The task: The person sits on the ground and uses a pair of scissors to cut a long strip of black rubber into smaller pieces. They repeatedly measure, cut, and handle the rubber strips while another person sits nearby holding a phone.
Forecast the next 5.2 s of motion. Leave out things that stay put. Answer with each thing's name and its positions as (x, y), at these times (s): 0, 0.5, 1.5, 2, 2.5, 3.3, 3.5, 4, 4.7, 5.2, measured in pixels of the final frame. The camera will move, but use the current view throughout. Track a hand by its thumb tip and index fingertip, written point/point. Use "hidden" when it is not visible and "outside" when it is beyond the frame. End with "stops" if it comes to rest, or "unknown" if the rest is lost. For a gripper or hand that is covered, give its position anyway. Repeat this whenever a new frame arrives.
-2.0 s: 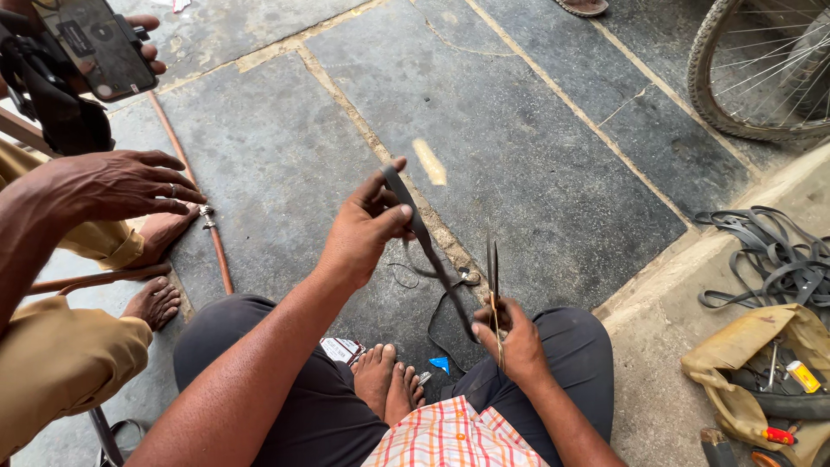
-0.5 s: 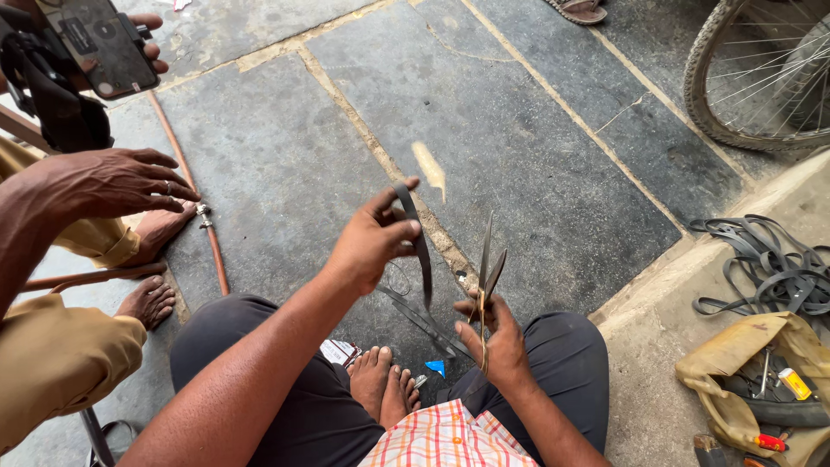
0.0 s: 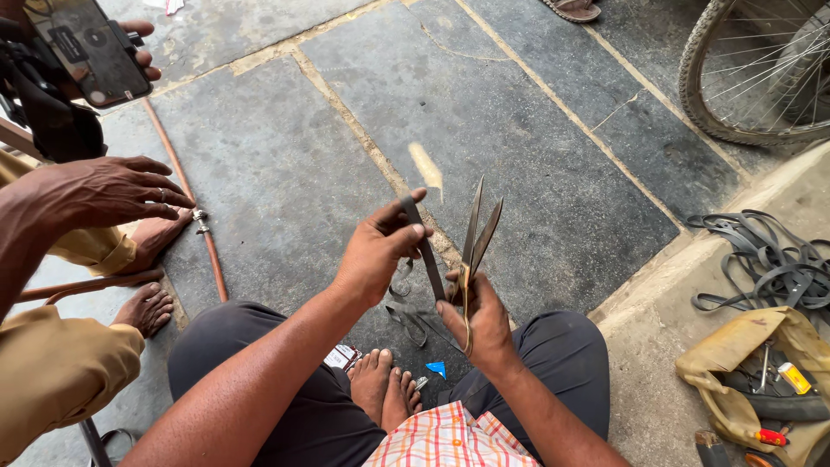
large brass-handled scissors: (467, 270) (469, 306) (466, 300) (462, 257) (460, 309) (464, 292) (486, 275) (464, 292) (463, 315) (472, 294)
long black rubber strip: (432, 270) (428, 283) (419, 295) (429, 272) (420, 287) (424, 282) (426, 279) (426, 290) (425, 293) (424, 279)
left hand: (422, 233)/(423, 195) (404, 214)/(405, 184) (399, 217)/(397, 182) (428, 240)/(426, 199) (390, 201)/(396, 179) (403, 217)/(406, 179) (422, 235)/(424, 196) (411, 228)/(417, 200) (409, 236)/(407, 197) (420, 247)/(423, 205)
right hand: (439, 307)/(449, 280) (446, 341)/(454, 317) (448, 329)/(465, 307) (430, 293)/(443, 267) (442, 345)/(452, 323) (449, 331)/(465, 312) (450, 303)/(466, 277) (435, 324)/(447, 302) (437, 348)/(447, 328) (446, 321)/(460, 300)

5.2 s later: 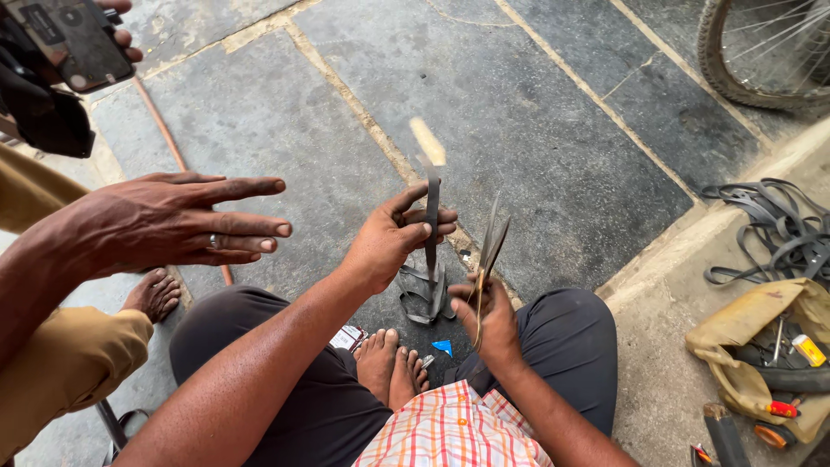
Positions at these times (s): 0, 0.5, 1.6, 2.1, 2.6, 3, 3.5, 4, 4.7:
large brass-handled scissors: (481, 275) (519, 207) (582, 241) (524, 260) (510, 268) (480, 272) (467, 266) stops
long black rubber strip: (432, 259) (458, 260) (459, 242) (442, 246) (453, 251) (452, 256) stops
left hand: (428, 228)/(430, 184) (450, 264)/(468, 215) (428, 222)/(418, 213) (421, 204)/(428, 219) (439, 221)/(444, 188) (440, 227)/(431, 166) (440, 226)/(427, 165) (440, 227)/(428, 168) (439, 229)/(429, 173)
right hand: (454, 302)/(468, 281) (477, 237)/(494, 215) (527, 256)/(554, 236) (477, 280)/(500, 256) (465, 292)/(485, 268) (451, 301)/(475, 271) (454, 309)/(480, 268) stops

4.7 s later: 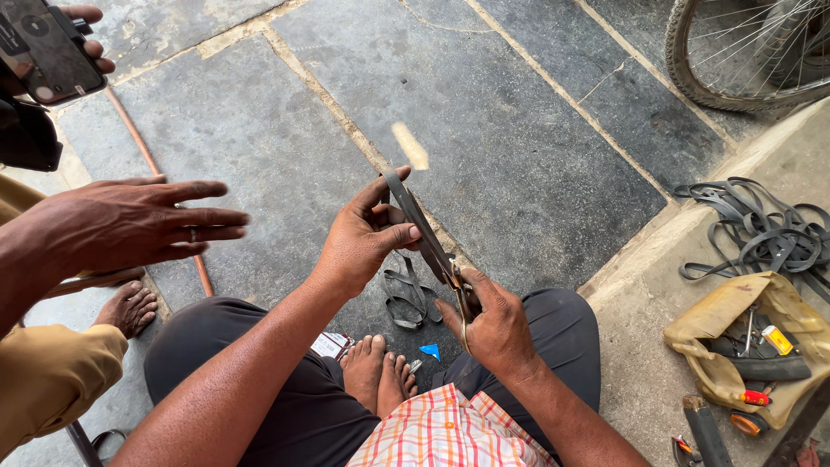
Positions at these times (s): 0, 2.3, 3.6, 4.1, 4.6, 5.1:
large brass-handled scissors: (447, 265) hidden hidden hidden hidden (621, 341)
long black rubber strip: (429, 262) (407, 276) (449, 248) (436, 262) (448, 255) (461, 237)
left hand: (417, 229)/(406, 173) (414, 242)/(424, 202) (438, 264)/(436, 266) (440, 265)/(439, 268) (429, 253)/(426, 261) (428, 247)/(431, 250)
right hand: (438, 306)/(459, 271) (515, 267)/(527, 253) (473, 237)/(467, 238) (433, 274)/(441, 242) (467, 259)/(468, 244) (487, 228)/(487, 218)

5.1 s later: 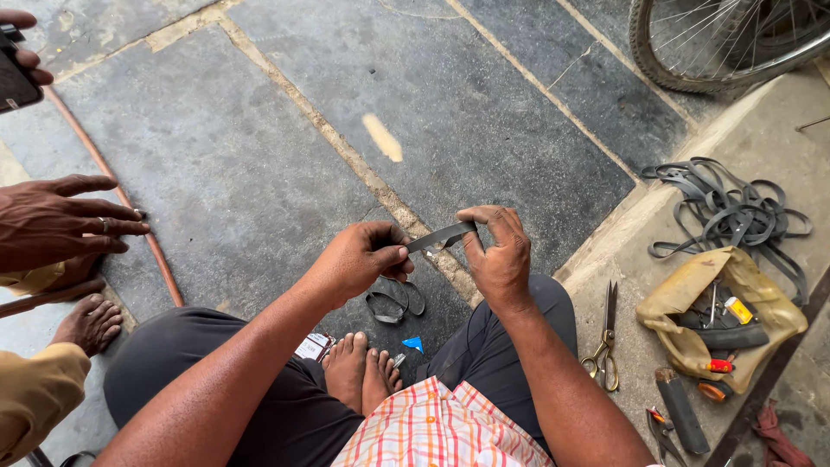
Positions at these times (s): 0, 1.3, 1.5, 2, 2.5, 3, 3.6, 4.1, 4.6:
long black rubber strip: (438, 236) (453, 196) (465, 194) (538, 184) (500, 237) (509, 216) (500, 245) (524, 222) (530, 247)
thin curled rubber sliver: hidden (362, 256) (362, 256) (362, 256) (358, 233) (354, 214) hidden hidden hidden
left hand: (405, 249)/(409, 251) (322, 180)/(323, 178) (249, 154)/(245, 150) (320, 183)/(319, 182) (380, 239)/(382, 235) (397, 331)/(379, 328) (398, 329)/(393, 326) (395, 261)/(399, 253) (408, 262)/(404, 268)
right hand: (464, 226)/(463, 216) (541, 214)/(540, 204) (579, 212)/(581, 208) (660, 176)/(663, 165) (551, 232)/(553, 220) (379, 256)/(374, 253) (398, 123)/(402, 118) (402, 211)/(394, 218) (428, 268)/(425, 252)

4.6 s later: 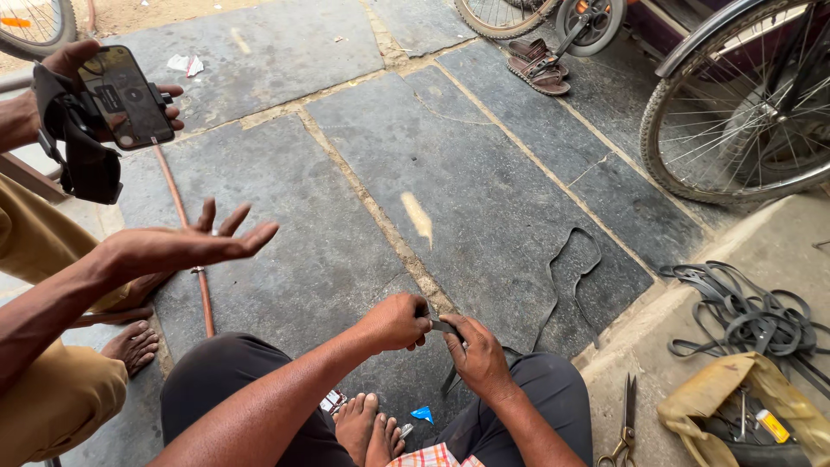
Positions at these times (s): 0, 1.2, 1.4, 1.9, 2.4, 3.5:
large brass-handled scissors: (626, 433) (626, 433) (626, 433) (626, 433) (623, 421) (500, 368)
long black rubber strip: (545, 324) (550, 319) (555, 313) (550, 304) stops
left hand: (426, 324)/(421, 330) (429, 304)/(440, 294) (441, 323)/(458, 312) (422, 295)/(427, 301) (425, 295)/(423, 306) (429, 297)/(426, 308)
right hand: (445, 333)/(443, 317) (449, 315)/(432, 327) (456, 326)/(440, 338) (500, 318)/(502, 309) (596, 449)/(624, 439) (483, 406)/(501, 384)

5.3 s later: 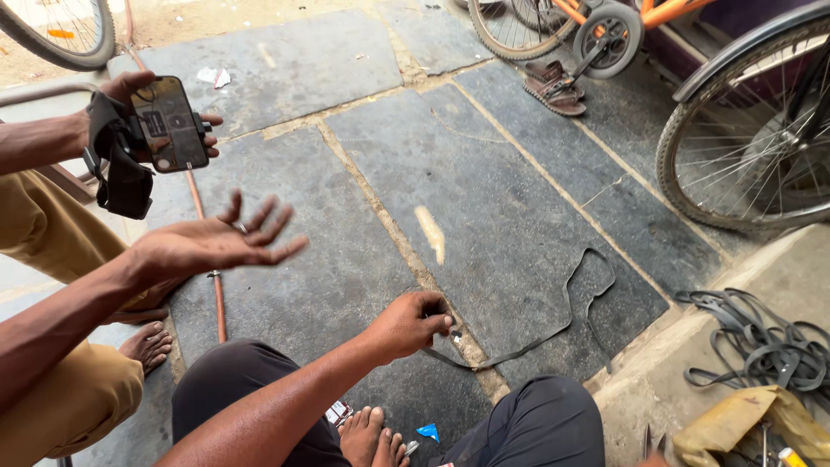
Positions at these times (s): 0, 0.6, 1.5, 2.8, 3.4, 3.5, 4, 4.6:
large brass-handled scissors: (652, 450) outside stops
long black rubber strip: (560, 327) (589, 299) (576, 304) (585, 308) stops
left hand: (451, 319)/(447, 323) (476, 357)/(478, 291) (455, 361)/(478, 290) (479, 384)/(494, 301) (472, 389)/(501, 320) (472, 388)/(502, 319) (471, 372)/(473, 287) (467, 379)/(485, 303)
right hand: (617, 421)/(649, 420) (581, 284)/(534, 256) (570, 293)/(519, 264) (551, 315)/(483, 292) (553, 314)/(480, 291) (552, 315)/(480, 291) (564, 317)/(494, 289) (565, 316)/(497, 287)

